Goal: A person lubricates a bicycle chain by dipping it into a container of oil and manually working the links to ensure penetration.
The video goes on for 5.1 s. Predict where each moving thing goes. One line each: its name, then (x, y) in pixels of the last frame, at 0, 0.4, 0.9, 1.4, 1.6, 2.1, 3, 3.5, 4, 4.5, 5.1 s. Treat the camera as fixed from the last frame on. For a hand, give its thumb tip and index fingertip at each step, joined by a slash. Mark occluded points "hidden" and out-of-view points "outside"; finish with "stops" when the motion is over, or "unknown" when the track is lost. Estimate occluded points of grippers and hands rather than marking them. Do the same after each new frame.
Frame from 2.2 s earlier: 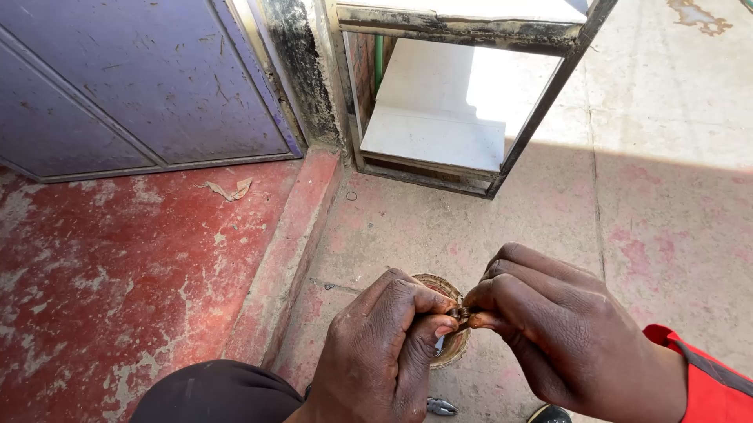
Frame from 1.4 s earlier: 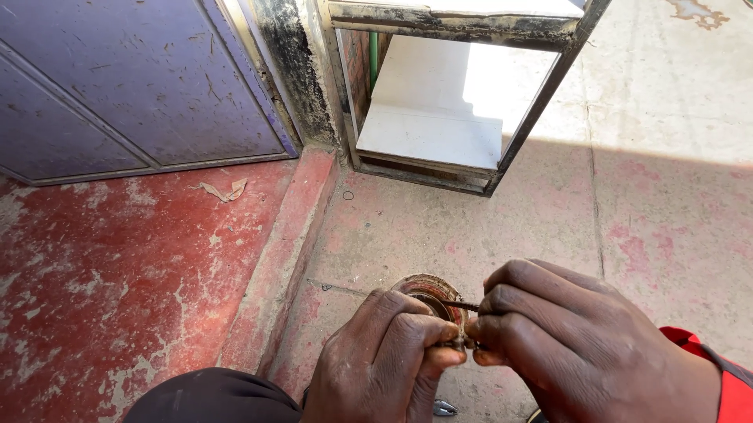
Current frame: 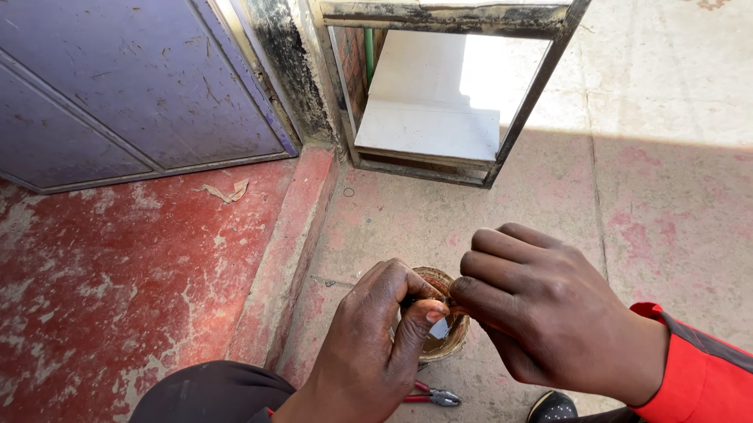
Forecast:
rusty bicycle chain: (448, 304) (461, 271) (457, 276) (453, 304) (449, 298) (429, 294) (425, 313) (425, 318) (431, 318) (434, 319) (449, 333)
red-handled combination pliers: (432, 396) (432, 396) (432, 396) (432, 396) (432, 396) (432, 396) outside outside (654, 251) (599, 300) outside
left hand: (440, 302)/(428, 307) (457, 353)/(442, 341) (463, 354)/(440, 338) (443, 314)/(441, 310) (437, 308)/(443, 285) (418, 277)/(414, 273) (401, 281)/(408, 287) (401, 277)/(407, 285) (406, 284)/(411, 289) (413, 285)/(414, 290) (429, 303)/(432, 310)
right hand: (473, 311)/(464, 305) (475, 312)/(469, 302) (470, 320)/(471, 304) (465, 305)/(458, 287) (464, 309)/(455, 289) (503, 407)/(520, 387) (429, 422)/(435, 416) outside (618, 276)/(625, 304) (619, 317)/(587, 329) (555, 391)/(542, 416)

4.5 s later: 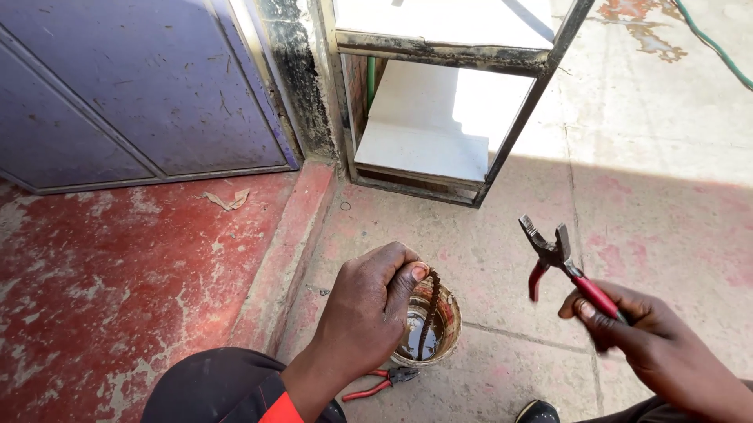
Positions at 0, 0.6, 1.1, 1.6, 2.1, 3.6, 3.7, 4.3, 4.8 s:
rusty bicycle chain: (433, 301) (446, 311) (448, 310) (439, 312) (444, 311) (443, 314) (445, 307) (454, 277) (451, 271)
red-handled combination pliers: (565, 268) (523, 325) (507, 312) (506, 305) (503, 300) (448, 410) stops
left hand: (415, 272)/(415, 277) (429, 285)/(431, 293) (429, 285)/(425, 293) (436, 287)/(427, 301) (427, 283)/(427, 292) (430, 294)/(440, 285) (427, 288)/(439, 274) (424, 286)/(438, 274) (429, 281)/(434, 276)
right hand: (588, 313)/(561, 325) (534, 362)/(524, 390) (507, 352)/(503, 344) (515, 336)/(527, 323) (534, 315)/(540, 291) (471, 420)/(465, 381) (457, 342)/(485, 339) (463, 281)/(465, 289) (469, 275)/(474, 282)

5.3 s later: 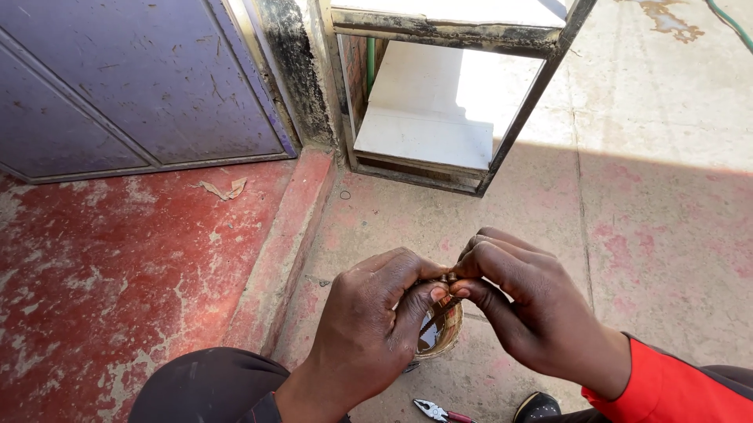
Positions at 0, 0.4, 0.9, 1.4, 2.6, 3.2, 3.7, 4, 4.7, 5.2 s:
rusty bicycle chain: (448, 281) (451, 282) (441, 284) (443, 272) (451, 308) (449, 301) (452, 301) (449, 282) (452, 298) (453, 305)
left hand: (434, 292)/(442, 282) (436, 291)/(442, 279) (433, 296)/(435, 276) (417, 282)/(419, 273) (424, 300)/(433, 289) (429, 292)/(431, 283) (433, 294)/(435, 284) (426, 290)/(422, 286) (433, 293)/(434, 285) (424, 291)/(424, 283)
right hand: (455, 288)/(467, 295) (457, 287)/(470, 292) (451, 302)/(461, 301) (464, 276)/(453, 302) (451, 289)/(464, 302) (452, 288)/(455, 299) (475, 298)/(459, 295) (491, 295)/(469, 285) (473, 291)/(462, 289) (468, 299)/(454, 292)

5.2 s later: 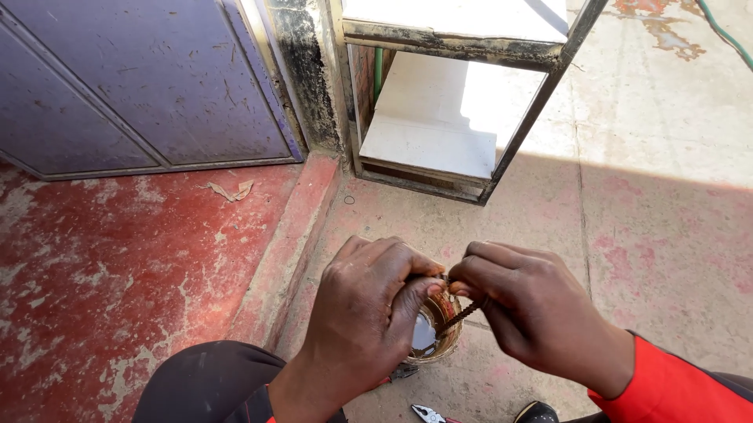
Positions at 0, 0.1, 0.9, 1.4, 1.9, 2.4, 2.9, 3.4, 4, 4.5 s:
rusty bicycle chain: (459, 303) (453, 277) (453, 294) (458, 295) (452, 288) (457, 290) (462, 295) (458, 291) (462, 285) (461, 293)
left hand: (431, 288)/(432, 280) (430, 284)/(427, 277) (435, 288)/(435, 282) (443, 293)/(449, 282) (433, 295)/(436, 296) (441, 296)/(445, 295) (447, 300)/(450, 295) (444, 298)/(447, 297) (437, 295)/(439, 298) (447, 303)/(450, 305)
right hand: (473, 298)/(460, 291) (481, 283)/(472, 283) (476, 316)/(478, 319) (456, 303)/(480, 319) (464, 294)/(467, 304) (472, 305)/(476, 309) (486, 312)/(490, 313) (472, 303)/(476, 307) (491, 293)/(487, 301) (478, 311)/(478, 314)

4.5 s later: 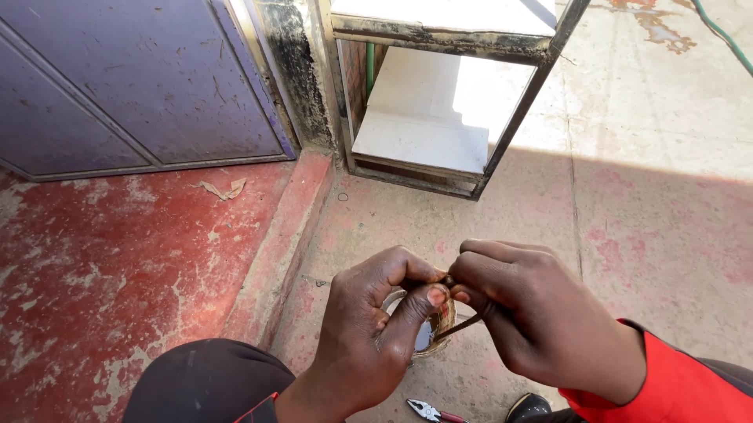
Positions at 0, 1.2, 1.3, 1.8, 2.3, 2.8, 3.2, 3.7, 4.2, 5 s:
rusty bicycle chain: (449, 286) (448, 286) (447, 285) (450, 280) (452, 283) (452, 276) (450, 280) (444, 266) (444, 307) (447, 276)
left hand: (436, 296)/(439, 297) (432, 298)/(435, 291) (429, 293)/(434, 291) (420, 291)/(419, 287) (420, 288)/(422, 284) (420, 286)/(423, 280) (427, 295)/(429, 291) (422, 284)/(422, 279) (427, 296)/(426, 291) (422, 288)/(418, 282)
right hand: (467, 303)/(467, 305) (467, 300)/(465, 305) (463, 298)/(462, 302) (472, 287)/(470, 296) (477, 289)/(472, 298) (471, 282)/(471, 293) (456, 285)/(460, 301) (466, 269)/(461, 282) (444, 287)/(473, 317) (467, 282)/(468, 280)

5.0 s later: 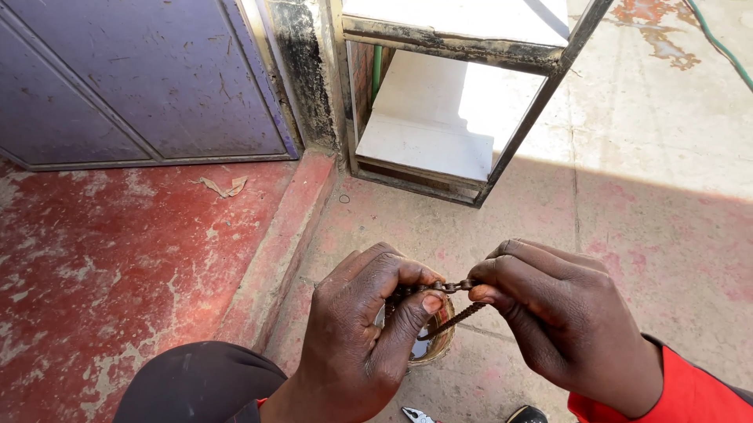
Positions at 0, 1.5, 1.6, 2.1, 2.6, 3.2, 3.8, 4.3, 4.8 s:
left hand: (430, 299)/(427, 292) (431, 298)/(435, 290) (421, 292)/(428, 282) (431, 304)/(446, 291) (427, 299)/(434, 287) (428, 300)/(435, 283) (430, 312)/(429, 308) (430, 307)/(432, 302) (434, 309)/(440, 304)
right hand: (475, 293)/(477, 291) (471, 299)/(470, 305) (469, 292)/(468, 297) (468, 301)/(463, 308) (469, 301)/(471, 301) (480, 291)/(474, 293) (477, 282)/(477, 320) (466, 299)/(474, 333) (473, 320)/(455, 308)

